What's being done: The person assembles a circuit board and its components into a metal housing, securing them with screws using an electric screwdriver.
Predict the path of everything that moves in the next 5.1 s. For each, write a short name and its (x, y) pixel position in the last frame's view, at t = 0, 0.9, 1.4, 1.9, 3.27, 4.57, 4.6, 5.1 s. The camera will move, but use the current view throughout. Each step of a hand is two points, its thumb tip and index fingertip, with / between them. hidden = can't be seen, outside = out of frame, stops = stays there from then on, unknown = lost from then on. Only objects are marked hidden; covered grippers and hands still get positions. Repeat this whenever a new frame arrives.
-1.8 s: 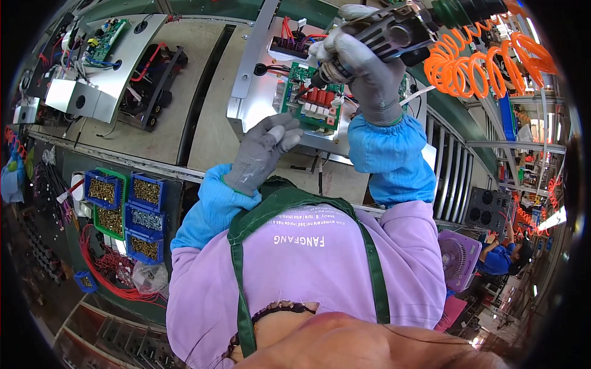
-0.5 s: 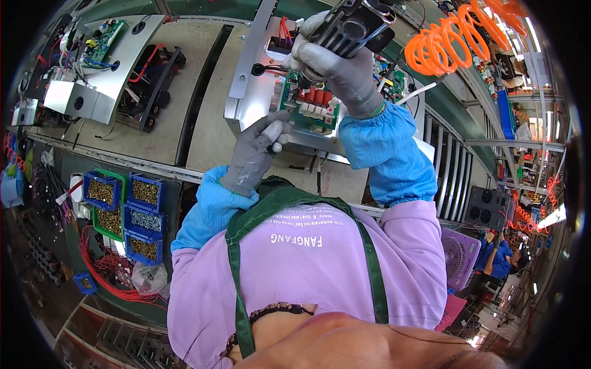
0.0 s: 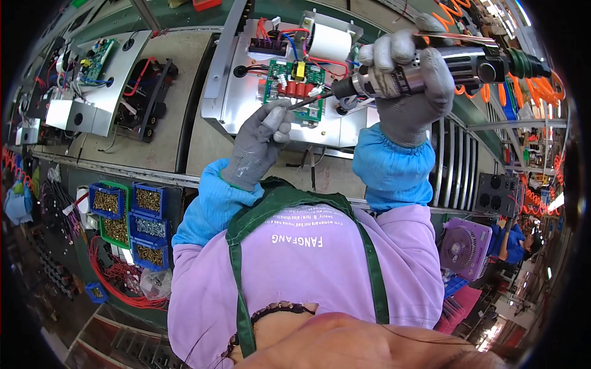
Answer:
pneumatic screwdriver: (439, 70) (472, 117) (490, 143) (480, 118) (408, 71) (360, 35) stops
red wire with ring terminal: (338, 64) (338, 64) (339, 64) (343, 77) (319, 63) (344, 81) (344, 81) (361, 74)
left hand: (276, 111)/(287, 104) (323, 103)/(330, 101) (345, 82)/(341, 87) (329, 114)/(328, 101) (338, 113)/(333, 102) (338, 112)/(331, 94) (338, 112)/(331, 95) (328, 113)/(333, 108)
right hand: (428, 63)/(407, 16) (483, 114)/(467, 101) (515, 154)/(502, 139) (486, 111)/(468, 95) (351, 75)/(348, 54) (327, 45)/(331, 30) (329, 44)/(330, 28) (334, 48)/(335, 32)

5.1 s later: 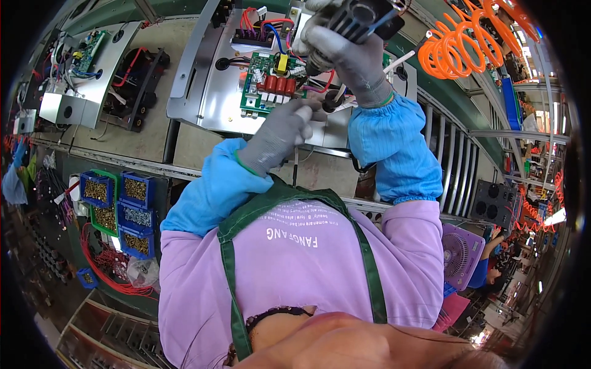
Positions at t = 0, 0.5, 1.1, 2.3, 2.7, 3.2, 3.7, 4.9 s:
pneumatic screwdriver: (349, 26) (452, 94) (465, 113) (489, 143) (496, 159) (494, 160) (484, 122) (474, 123)
blue wire with ring terminal: (354, 71) (354, 71) (354, 71) (354, 71) (353, 66) (348, 48) (349, 77) (349, 77)
left hand: (314, 109)/(322, 103) (276, 87)/(311, 108) (304, 108)/(318, 107) (329, 85)/(337, 72) (336, 83)/(335, 79) (345, 56)/(340, 56) (323, 133)/(325, 114) (312, 98)/(322, 100)
right hand: (316, 37)/(319, 19) (434, 84)/(424, 34) (464, 106)/(458, 63) (517, 158)/(516, 133) (520, 176)/(524, 148) (516, 178)/(522, 144) (504, 118)/(483, 102) (483, 120)/(471, 96)

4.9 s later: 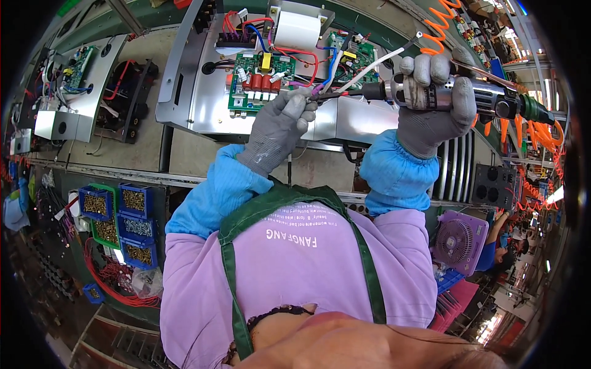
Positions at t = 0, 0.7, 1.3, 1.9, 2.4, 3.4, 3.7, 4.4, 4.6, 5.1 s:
pneumatic screwdriver: (457, 97) (454, 93) (408, 84) (388, 73) (439, 97) (457, 104) (474, 120) (476, 113) (458, 100) (403, 80)
left hand: (296, 94)/(307, 94) (303, 107)/(313, 113) (312, 121)/(314, 99) (312, 116)/(317, 99) (293, 102)/(311, 106) (302, 105)/(314, 110) (305, 91)/(308, 86) (317, 75)/(320, 69) (309, 94)/(321, 99) (312, 97)/(321, 97)
right hand: (467, 93)/(451, 70) (453, 85)/(446, 45) (365, 78)/(368, 23) (349, 79)/(344, 20) (413, 100)/(412, 36) (458, 100)/(458, 53) (491, 129)/(497, 80) (501, 132)/(502, 78) (462, 107)/(443, 67) (358, 76)/(356, 21)

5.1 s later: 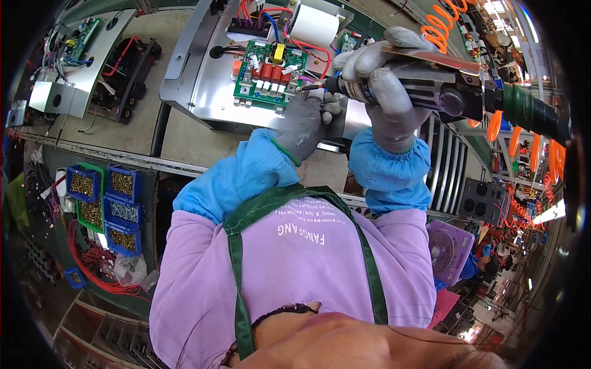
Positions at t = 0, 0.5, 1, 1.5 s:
pneumatic screwdriver: (425, 89) (388, 42) (379, 38) (361, 34)
blue wire with ring terminal: (332, 76) (325, 82) (323, 84) (322, 90)
left hand: (320, 94)/(328, 95) (318, 85)/(329, 84) (324, 124)/(320, 102) (315, 125)/(307, 108)
right hand: (382, 79)/(388, 25) (355, 36)/(353, 18) (341, 41)/(338, 10) (303, 47)/(308, 18)

